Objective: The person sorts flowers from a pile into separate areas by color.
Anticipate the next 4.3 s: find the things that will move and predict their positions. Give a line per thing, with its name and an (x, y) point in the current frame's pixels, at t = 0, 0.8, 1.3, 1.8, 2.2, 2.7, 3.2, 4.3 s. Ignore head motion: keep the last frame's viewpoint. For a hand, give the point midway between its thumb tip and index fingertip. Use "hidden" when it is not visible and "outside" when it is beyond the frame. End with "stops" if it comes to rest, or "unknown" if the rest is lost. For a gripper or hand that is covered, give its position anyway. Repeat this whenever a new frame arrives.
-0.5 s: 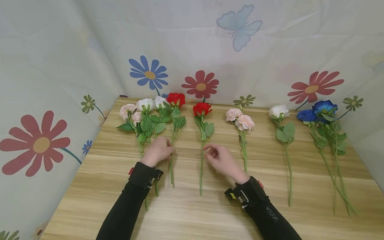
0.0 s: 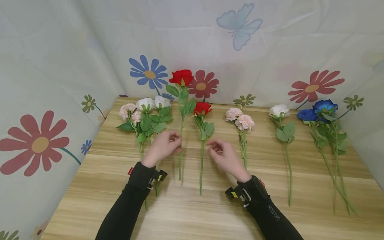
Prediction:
red rose: (182, 112) (190, 107) (196, 109) (205, 112) (209, 122) (207, 133) (208, 134) (202, 132)
red rose: (203, 133) (203, 133) (203, 133) (203, 133) (203, 133) (203, 133) (203, 133) (194, 133)
left hand: (185, 139) (197, 137) (199, 138) (193, 134) (193, 135) (193, 138) stops
right hand: (211, 147) (196, 159) (195, 161) (199, 158) (201, 162) (197, 174) (200, 174) (196, 166)

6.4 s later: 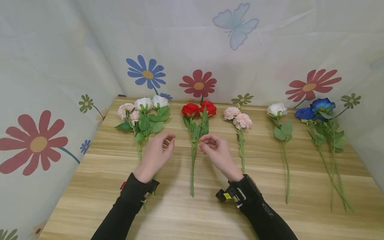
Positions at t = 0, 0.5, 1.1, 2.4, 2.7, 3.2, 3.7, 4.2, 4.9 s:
white rose: (147, 129) (147, 129) (147, 129) (147, 129) (147, 130) (144, 122) (164, 103) (189, 99) (210, 108)
left hand: (179, 138) (155, 147) (156, 160) (154, 162) (154, 158) (156, 152) (177, 140) (194, 141) (205, 153)
right hand: (203, 142) (188, 142) (185, 143) (185, 145) (185, 144) (186, 144) (198, 142) (210, 138) (211, 134)

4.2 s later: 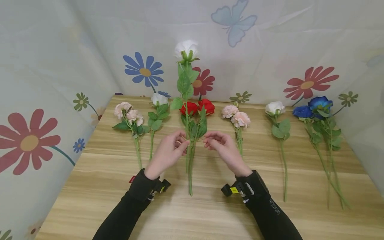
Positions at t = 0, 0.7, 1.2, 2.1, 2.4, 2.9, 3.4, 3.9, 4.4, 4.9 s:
white rose: (187, 97) (208, 107) (215, 108) (215, 111) (214, 110) (217, 113) (250, 116) (277, 125) (278, 131) (276, 136)
left hand: (192, 140) (204, 152) (208, 156) (205, 148) (199, 142) (199, 140) (210, 143) stops
right hand: (209, 137) (209, 133) (211, 133) (211, 134) (211, 134) (217, 137) (251, 138) (280, 144) (285, 150) (285, 153)

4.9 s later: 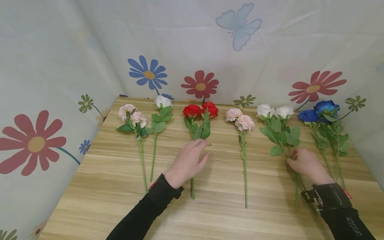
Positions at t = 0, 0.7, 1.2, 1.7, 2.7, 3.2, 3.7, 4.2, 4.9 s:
white rose: (158, 125) (158, 125) (158, 125) (158, 125) (158, 125) (158, 125) (159, 125) (161, 125) (167, 125)
left hand: (213, 148) (212, 148) (203, 144) (186, 140) (161, 145) (159, 151) (158, 154) (160, 155) (174, 149)
right hand: (290, 157) (287, 154) (273, 140) (240, 133) (207, 138) (207, 139) (207, 140) stops

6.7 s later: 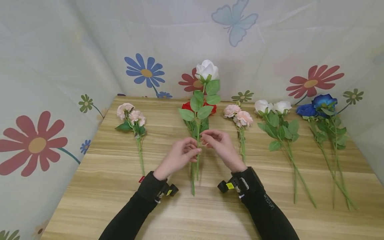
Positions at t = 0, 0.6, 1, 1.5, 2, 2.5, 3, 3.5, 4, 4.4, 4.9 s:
white rose: (200, 111) (203, 114) (205, 115) (207, 115) (208, 116) (211, 118) (239, 120) (280, 124) (287, 129) (285, 135) (284, 135)
left hand: (203, 149) (206, 153) (208, 154) (208, 151) (200, 142) (200, 143) (214, 148) stops
right hand: (205, 134) (205, 134) (205, 135) (206, 135) (207, 135) (213, 137) (241, 140) (280, 144) (293, 149) (289, 154) (288, 150)

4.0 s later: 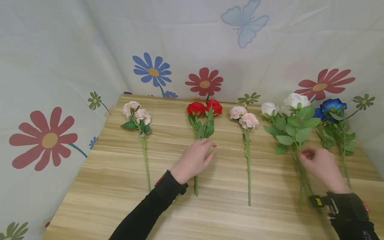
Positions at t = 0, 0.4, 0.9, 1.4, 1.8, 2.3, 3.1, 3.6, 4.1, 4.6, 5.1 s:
white rose: (295, 132) (292, 139) stops
left hand: (218, 149) (218, 149) (216, 149) (205, 142) (190, 136) (173, 132) (153, 137) (149, 144) (148, 148) stops
right hand: (299, 153) (294, 158) (294, 154) (277, 141) (255, 135) (236, 132) (216, 137) (205, 138) (201, 140) stops

